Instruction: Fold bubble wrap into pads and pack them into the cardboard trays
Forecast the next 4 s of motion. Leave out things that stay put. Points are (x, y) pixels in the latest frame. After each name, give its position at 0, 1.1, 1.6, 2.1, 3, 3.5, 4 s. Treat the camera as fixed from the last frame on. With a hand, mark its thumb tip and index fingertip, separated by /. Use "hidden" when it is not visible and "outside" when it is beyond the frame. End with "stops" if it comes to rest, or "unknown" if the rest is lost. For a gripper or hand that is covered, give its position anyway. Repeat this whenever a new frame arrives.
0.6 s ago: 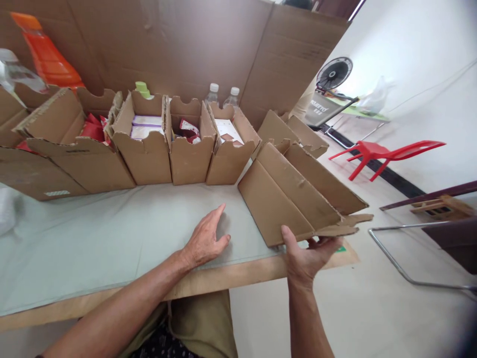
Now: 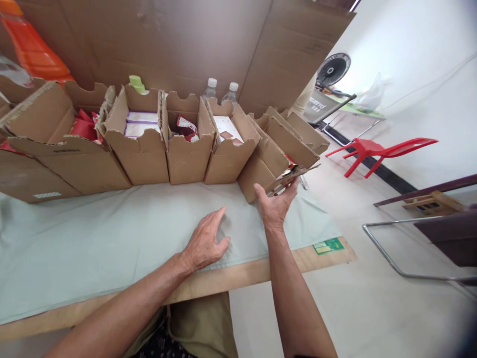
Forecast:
cardboard tray with red snack packet: (270, 162) (256, 154) stops
cardboard tray with white box: (228, 144) (228, 144) (231, 144) (301, 238) (196, 173) (180, 176) (180, 176)
left hand: (225, 238)/(227, 208) (226, 240)/(232, 212) (214, 221)/(215, 198) (216, 230)/(214, 197) (147, 216)/(128, 192) (3, 262)/(10, 243) outside
right hand: (258, 187)/(298, 175) (248, 185)/(248, 172) (238, 159)/(235, 155) (356, 301)/(390, 262) (216, 222)/(222, 213) unknown

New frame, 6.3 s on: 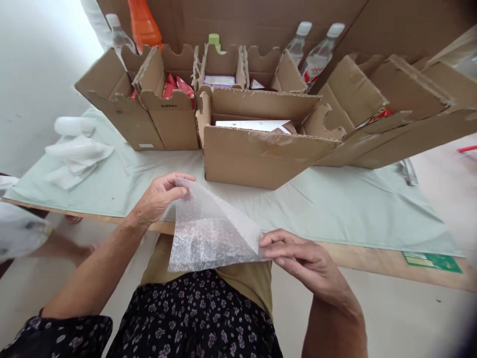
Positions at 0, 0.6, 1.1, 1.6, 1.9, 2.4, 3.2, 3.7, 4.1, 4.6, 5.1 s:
bubble wrap sheet: (212, 231) (221, 228) (231, 229) (229, 229) (230, 232) (231, 213) (234, 213) (205, 227) (187, 207) (184, 203) (183, 197)
left hand: (189, 190)/(193, 182) (193, 195)/(194, 185) (214, 216)/(220, 199) (178, 249)/(202, 234) (184, 244)/(204, 238) (200, 216)/(200, 208) (198, 211)/(195, 214) (176, 201)/(177, 189) (173, 176)/(176, 164) (172, 240)/(179, 226) (170, 216)/(175, 203)
right hand: (274, 253)/(263, 256) (250, 208)/(253, 191) (251, 220)/(256, 201) (291, 262)/(288, 243) (267, 256)/(257, 246) (266, 227)/(269, 219) (265, 222)/(267, 222) (226, 261)/(230, 232) (184, 251)/(179, 230) (184, 249)/(177, 227) (196, 218)/(192, 205)

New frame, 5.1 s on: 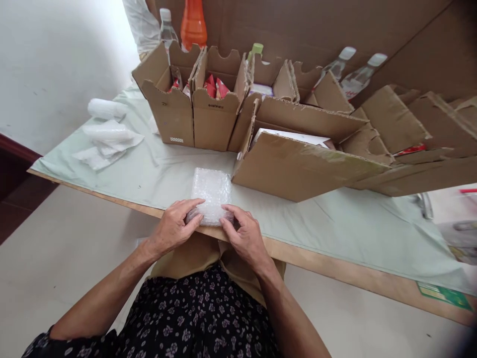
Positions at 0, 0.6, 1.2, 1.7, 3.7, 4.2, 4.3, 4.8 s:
bubble wrap sheet: (210, 196) (211, 193) (211, 200) (211, 220) (454, 120) (374, 144) (361, 148) (341, 161)
left hand: (199, 213)/(204, 202) (198, 206)/(203, 190) (199, 200)/(202, 192) (208, 224)/(204, 198) (324, 147)/(338, 160) (319, 153)/(330, 164) (317, 154)/(329, 165) (313, 150)/(325, 161)
right hand: (224, 220)/(220, 206) (218, 223)/(210, 215) (214, 220)/(209, 209) (223, 233)/(217, 223) outside (375, 139)/(381, 145) (364, 137)/(369, 142) (334, 153)/(331, 157)

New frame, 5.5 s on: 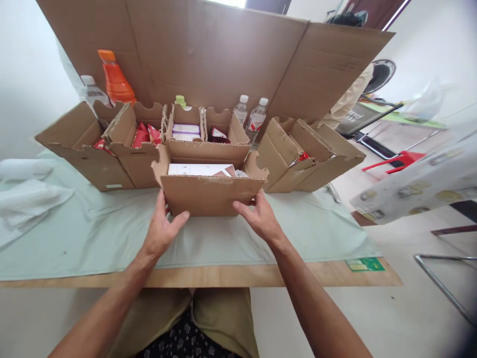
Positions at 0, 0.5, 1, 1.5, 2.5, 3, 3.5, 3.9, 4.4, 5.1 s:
cardboard tray with white box: (209, 182) (133, 200) (279, 235) (312, 245) (279, 245) (269, 244) (274, 248) (279, 228) (282, 195) (272, 185)
left hand: (187, 210)/(170, 184) (123, 244)/(104, 222) (223, 249)/(217, 215) (255, 293)/(235, 233) (236, 293)/(219, 238) (233, 303)/(215, 243) (229, 310)/(216, 252) (235, 228)/(223, 192) (267, 254)/(258, 210) (257, 244)/(260, 202)
right hand: (233, 201)/(239, 184) (190, 230)/(201, 198) (291, 278)/(314, 253) (349, 293)/(358, 264) (326, 281)/(340, 262) (321, 278)/(335, 260) (311, 283)/(326, 269) (292, 285)/(305, 272) (285, 242)/(288, 231) (277, 231)/(284, 226)

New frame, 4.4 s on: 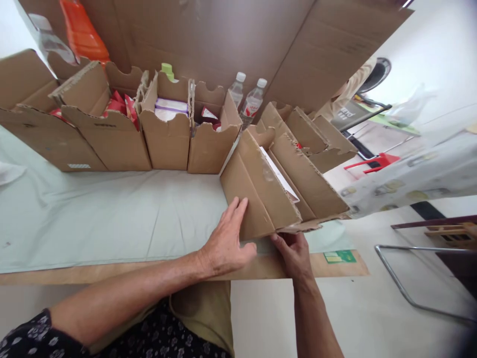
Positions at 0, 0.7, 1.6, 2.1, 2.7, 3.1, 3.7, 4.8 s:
cardboard tray with white box: (274, 184) (270, 175) (254, 133) stops
cardboard tray with dark red pouch: (212, 129) (212, 129) (212, 129) (211, 127) (219, 165) (264, 219) (163, 189) (177, 167)
left hand: (251, 246)/(246, 199) (242, 235)/(249, 191) (224, 209)/(225, 189) (219, 203)/(221, 189) (174, 245)/(180, 229) (188, 236)/(176, 195) (124, 228)/(97, 204) (141, 210)/(137, 200)
right hand: (270, 234)/(274, 223) (264, 222)/(271, 217) (241, 187)/(243, 173) (216, 138)/(211, 123) (234, 184)/(226, 188) (314, 272)/(321, 235) (248, 203)/(247, 178) (220, 212)/(222, 220)

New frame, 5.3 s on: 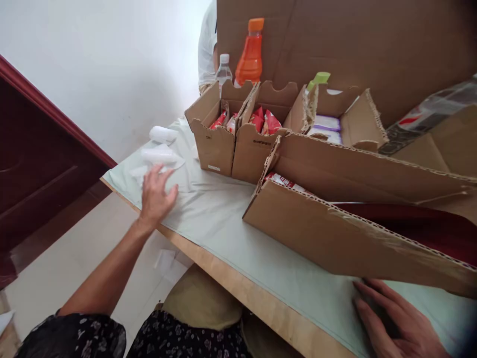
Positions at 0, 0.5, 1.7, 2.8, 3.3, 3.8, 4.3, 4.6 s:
bubble wrap sheet: (160, 156) (162, 171) (293, 308) (280, 290) (305, 316) (312, 335) (306, 353) outside
left hand: (176, 186)/(175, 172) (156, 167)/(156, 166) (267, 310)/(267, 290) (255, 302)/(262, 253) (252, 273)/(251, 270) (260, 295)/(259, 287) (265, 297)/(265, 290) (260, 291)/(253, 288)
right hand: (355, 301)/(350, 287) (370, 310)/(361, 296) outside/(251, 321) (335, 337)/(322, 329) (390, 355)/(370, 344) outside outside outside

